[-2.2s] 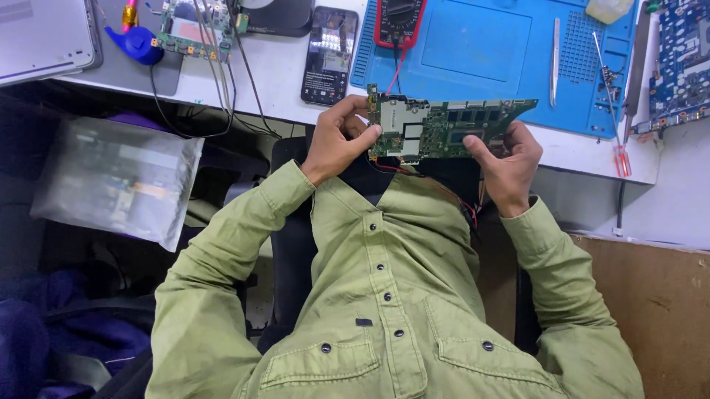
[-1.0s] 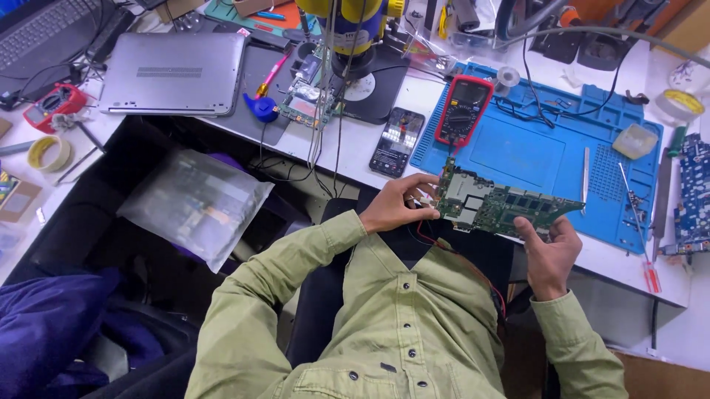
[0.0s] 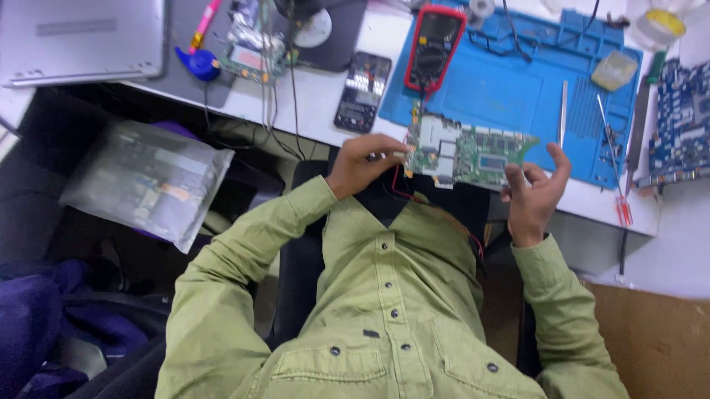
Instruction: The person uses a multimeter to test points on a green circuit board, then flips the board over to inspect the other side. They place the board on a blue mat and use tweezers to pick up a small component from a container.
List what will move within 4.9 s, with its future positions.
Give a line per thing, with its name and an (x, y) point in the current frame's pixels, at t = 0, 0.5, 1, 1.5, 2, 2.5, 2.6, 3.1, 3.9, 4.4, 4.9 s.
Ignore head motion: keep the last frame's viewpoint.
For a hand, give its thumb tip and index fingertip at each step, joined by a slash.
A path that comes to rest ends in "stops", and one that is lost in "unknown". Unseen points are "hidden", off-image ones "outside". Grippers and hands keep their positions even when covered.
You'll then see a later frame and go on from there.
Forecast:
green circuit board: (464, 153) (455, 166) (459, 167) (462, 164) (454, 168) (455, 172) (454, 172) (453, 170) (452, 155) (449, 152) (435, 149)
cable with white plug: (397, 155) (385, 137) (394, 138) (398, 130) (390, 141) (391, 141) (390, 141) (389, 142) (390, 137) stops
left hand: (411, 159)/(413, 151) (396, 139)/(396, 136) (407, 149)/(400, 130) (408, 164)/(399, 121) (403, 154)/(397, 125) (404, 156)/(397, 131) (404, 156)/(396, 131) (403, 156)/(395, 131) (410, 148)/(398, 125) (409, 150)/(396, 125) (404, 147)/(392, 125)
right hand: (512, 162)/(551, 146) (511, 173)/(521, 173) (519, 161)/(519, 173) (522, 157)/(521, 174) (515, 163)/(516, 176) (513, 158)/(516, 175) (513, 160)/(516, 175) (513, 161)/(514, 176) (507, 159)/(528, 140) (473, 153)/(475, 146) (451, 138)/(426, 142)

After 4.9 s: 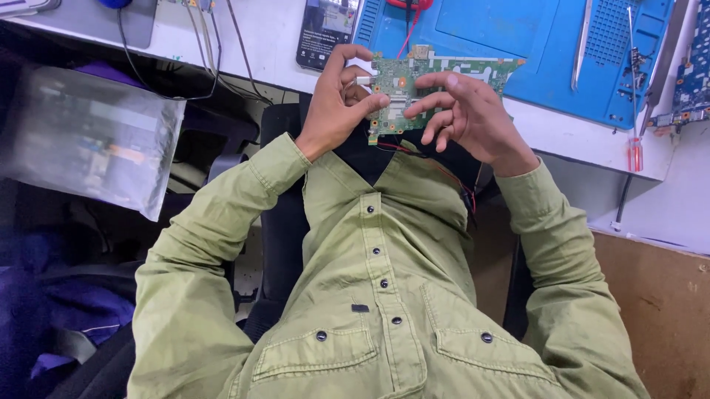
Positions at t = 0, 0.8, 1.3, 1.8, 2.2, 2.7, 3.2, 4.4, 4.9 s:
green circuit board: (427, 95) (432, 95) (437, 97) (453, 97) (451, 103) (482, 91) (466, 102) (453, 106) (451, 107)
cable with white plug: (364, 81) (368, 83) (368, 83) (380, 76) (380, 88) (325, 32) (375, 51) (383, 75) (383, 79)
left hand: (389, 94)/(372, 64) (393, 99)/(378, 64) (394, 101)/(378, 63) (383, 87)/(381, 68) (379, 94)/(385, 85) (338, 43)/(341, 61) (367, 60)/(364, 10) (377, 72)/(384, 79) (377, 75)/(382, 84)
right hand: (448, 80)/(416, 84) (504, 69)/(422, 70) (479, 108)/(470, 60) (429, 121)/(457, 49) (435, 129)/(451, 60) (459, 118)/(498, 45) (445, 127)/(474, 59) (437, 120)/(455, 63) (437, 126)/(453, 66)

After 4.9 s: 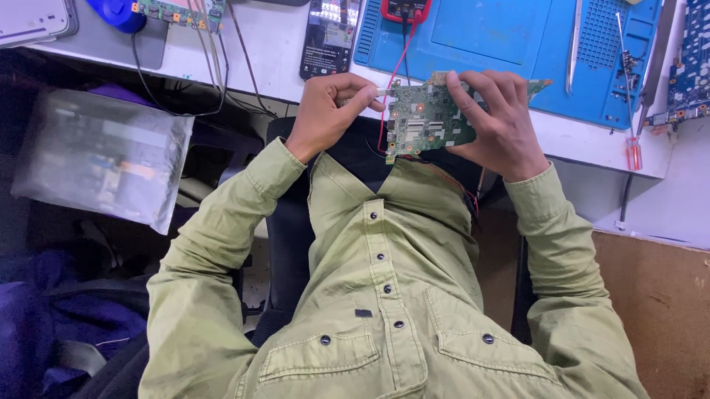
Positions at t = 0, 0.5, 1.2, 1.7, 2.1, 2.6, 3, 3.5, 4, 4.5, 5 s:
cable with white plug: (383, 92) (377, 100) (370, 106) stops
left hand: (377, 89)/(382, 97) (375, 92)/(382, 97) (381, 113)/(379, 94) stops
right hand: (437, 135)/(449, 78) (443, 142)/(441, 83) (440, 144)/(432, 86) stops

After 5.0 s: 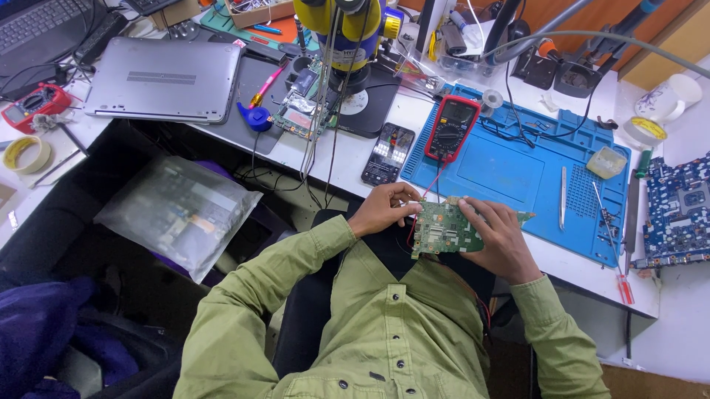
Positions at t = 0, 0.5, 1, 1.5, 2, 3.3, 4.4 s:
green circuit board: (461, 227) (461, 225) (468, 226) (466, 228) (465, 225) (452, 228) (456, 206)
left hand: (419, 210)/(420, 200) (418, 207)/(419, 197) (417, 212)/(426, 192) (419, 204)/(423, 197) (419, 202)/(424, 193) (417, 215)/(439, 215) (420, 211)/(426, 201)
right hand: (460, 249)/(457, 202) (458, 246)/(458, 200) (457, 243)/(475, 194) (462, 250)/(468, 203) (461, 249)/(466, 200) (457, 243)/(456, 217) (498, 209)/(506, 193)

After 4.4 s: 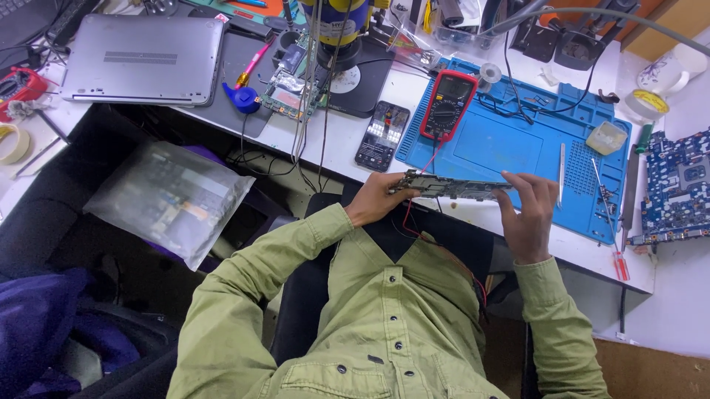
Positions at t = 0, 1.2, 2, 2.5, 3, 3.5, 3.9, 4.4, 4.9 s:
left hand: (416, 193)/(423, 182) (420, 188)/(418, 183) (422, 188)/(423, 178) (422, 188)/(420, 181) (423, 188)/(420, 183) (416, 189)/(412, 184) (414, 189)/(405, 187) (420, 186)/(401, 190) (425, 187)/(411, 191)
right hand: (496, 189)/(504, 172) (470, 205)/(469, 196) (470, 194)/(455, 192) (471, 194)/(456, 193) (471, 189)/(472, 172) (468, 165)/(465, 159) (471, 166)/(469, 160) (486, 170)/(485, 165) (491, 173)/(494, 161)

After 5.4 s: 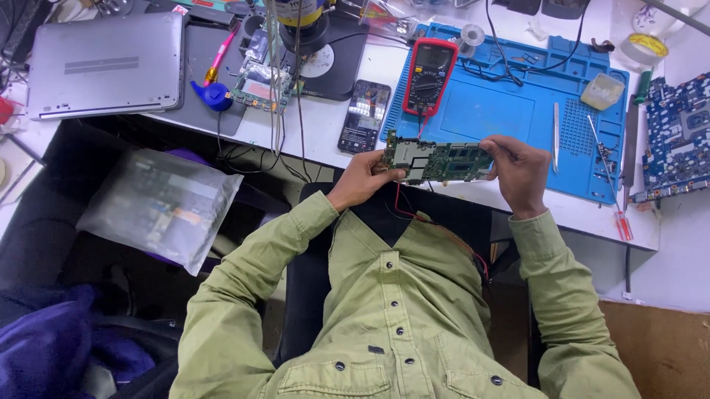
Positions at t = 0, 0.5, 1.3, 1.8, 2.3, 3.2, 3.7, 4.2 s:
green circuit board: (438, 161) (446, 169) (475, 221) (487, 237) (503, 197) (503, 168) (503, 168) (511, 164)
metal tweezers: (556, 137) (556, 137) (556, 137) (556, 137) (556, 137) (556, 137) (552, 114) (612, 114)
left hand: (408, 170)/(402, 172) (399, 177)/(401, 171) (415, 186)/(425, 180) (417, 174)/(424, 169) (405, 174)/(407, 168) (346, 182)/(345, 183) (472, 156)/(471, 152) (499, 177)/(507, 136)
right hand: (485, 141)/(484, 140) (534, 140)/(530, 134) (527, 218)/(522, 216) (536, 239)/(537, 244) (551, 211)/(542, 217) (560, 179)/(567, 189) (545, 164)/(557, 168) (588, 160)/(605, 158)

